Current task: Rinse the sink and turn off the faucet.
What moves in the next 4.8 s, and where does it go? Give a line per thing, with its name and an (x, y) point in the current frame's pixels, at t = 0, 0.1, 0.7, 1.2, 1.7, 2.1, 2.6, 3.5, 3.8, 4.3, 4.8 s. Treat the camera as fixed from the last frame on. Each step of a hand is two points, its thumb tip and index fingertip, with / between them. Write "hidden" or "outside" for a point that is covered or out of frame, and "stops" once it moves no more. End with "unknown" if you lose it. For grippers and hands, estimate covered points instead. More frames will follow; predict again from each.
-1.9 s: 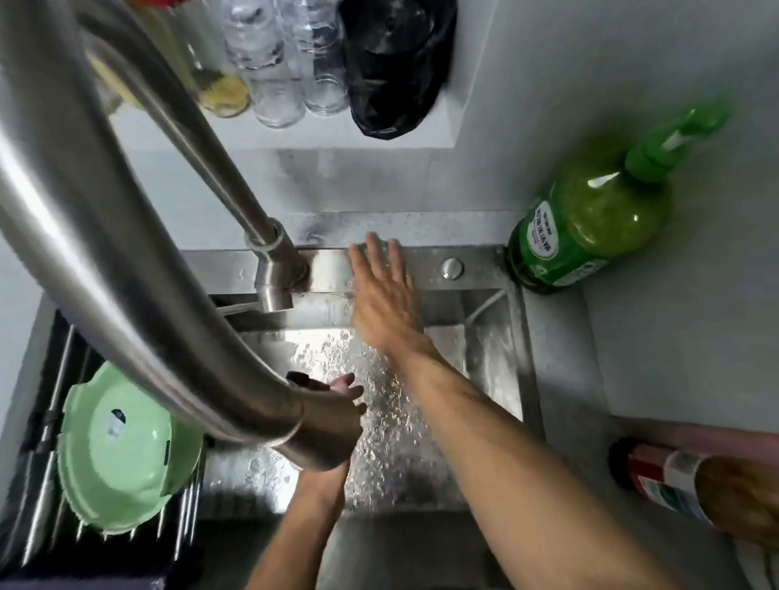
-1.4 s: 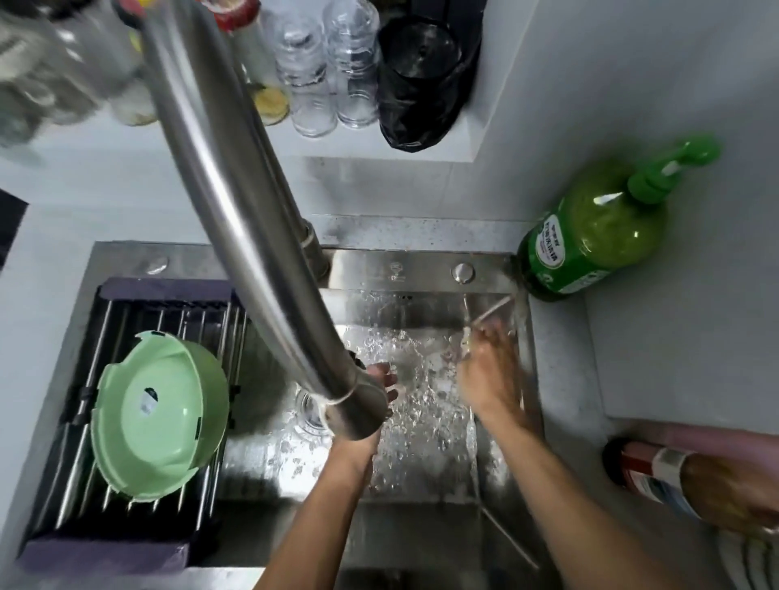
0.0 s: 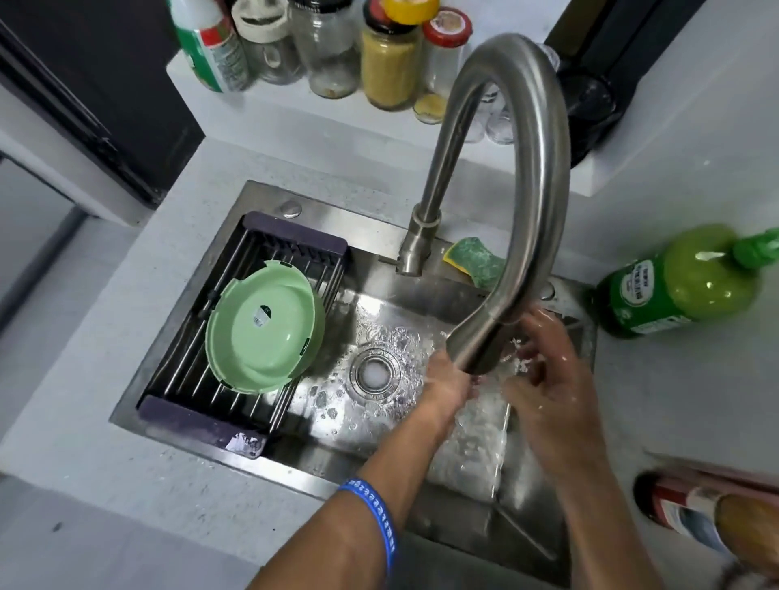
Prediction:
light green plastic bowl: (264, 326) (264, 326) (264, 326) (264, 326) (264, 326) (264, 326) (265, 322) (137, 288) (146, 294) (233, 324) (259, 322)
steel pull-out faucet spray head: (477, 343) (477, 343) (539, 300) (540, 348) (544, 419) (463, 432) (405, 430) (257, 354) (305, 293) (396, 311) (508, 337)
left hand: (475, 355)/(475, 351) (469, 351)/(474, 357) (372, 452)/(373, 455) (479, 506)/(460, 499) (427, 445)/(434, 451) (283, 384)/(267, 351) (285, 386)/(286, 371) (124, 350)/(103, 368) (135, 351)/(142, 355) (222, 377)/(211, 387) (249, 388)/(243, 382)
right hand: (490, 368)/(487, 313) (467, 345)/(480, 316) (526, 296)/(526, 292) (525, 345)/(543, 348) (515, 405)/(544, 420) (446, 424)/(458, 444) (388, 422)/(387, 427) (240, 350)/(242, 344) (293, 290)/(298, 280) (390, 307)/(393, 299) (492, 338)/(502, 340)

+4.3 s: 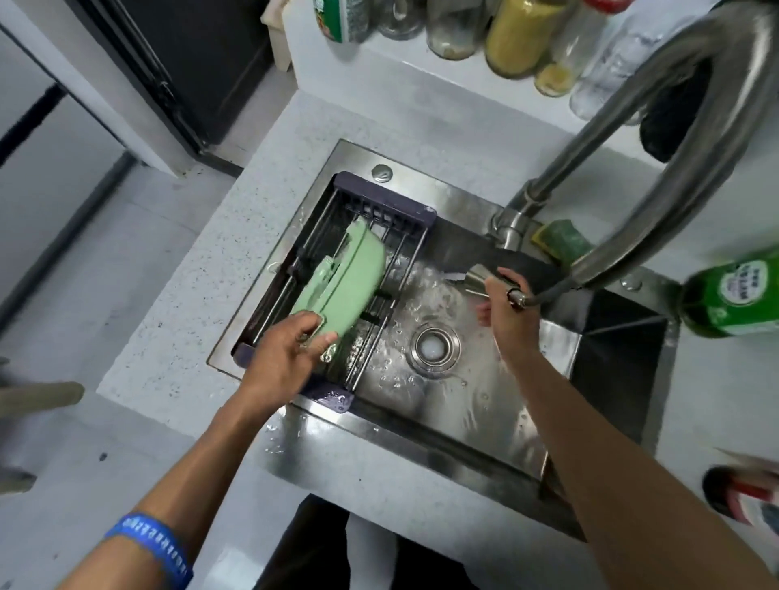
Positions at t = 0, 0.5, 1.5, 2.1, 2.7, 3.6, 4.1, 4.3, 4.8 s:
light green plastic bowl: (342, 282) (352, 283) (351, 298) stops
steel pull-out faucet spray head: (492, 286) (601, 324) (507, 344) (507, 338) (500, 339) (552, 377) (481, 363) (455, 340) (513, 295)
left hand: (332, 332)/(326, 340) (342, 346)/(335, 340) (360, 424)/(296, 362) (359, 425)/(294, 362) (360, 423)/(296, 363) stops
right hand: (490, 282)/(493, 273) (588, 323)/(593, 326) (502, 338)/(498, 333) (501, 332)/(497, 327) (491, 332)/(489, 325) (543, 362)/(553, 379) (470, 355)/(468, 362) (457, 334)/(454, 329) (505, 290)/(510, 284)

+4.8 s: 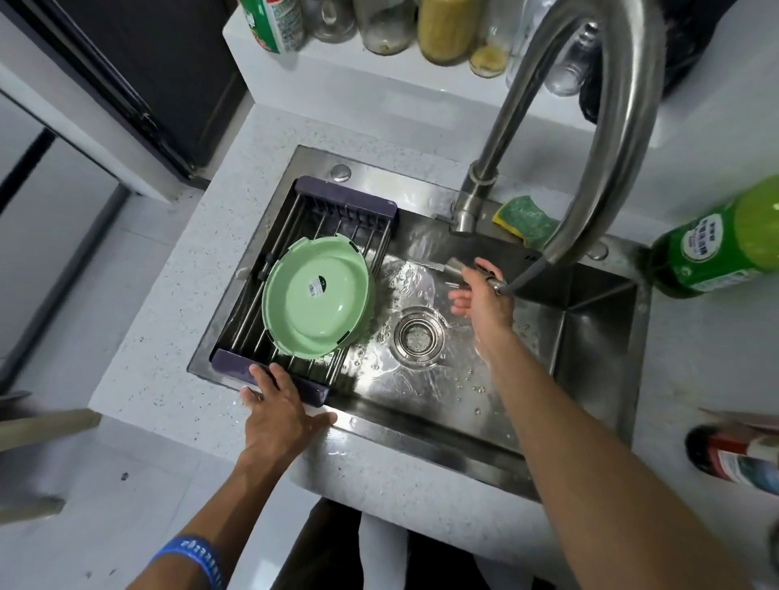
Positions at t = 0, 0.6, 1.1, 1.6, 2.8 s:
steel pull-out faucet spray head: (472, 276) (566, 330) (482, 352) (456, 336) (468, 271)
left hand: (335, 410)/(270, 362) (337, 413)/(268, 365) (335, 413)/(268, 363) (331, 415)/(268, 362) (419, 271)/(412, 245)
right hand: (463, 271)/(470, 266) (548, 325)/(561, 333) (464, 349)/(464, 351) (445, 332)/(444, 330) (436, 241)/(452, 231)

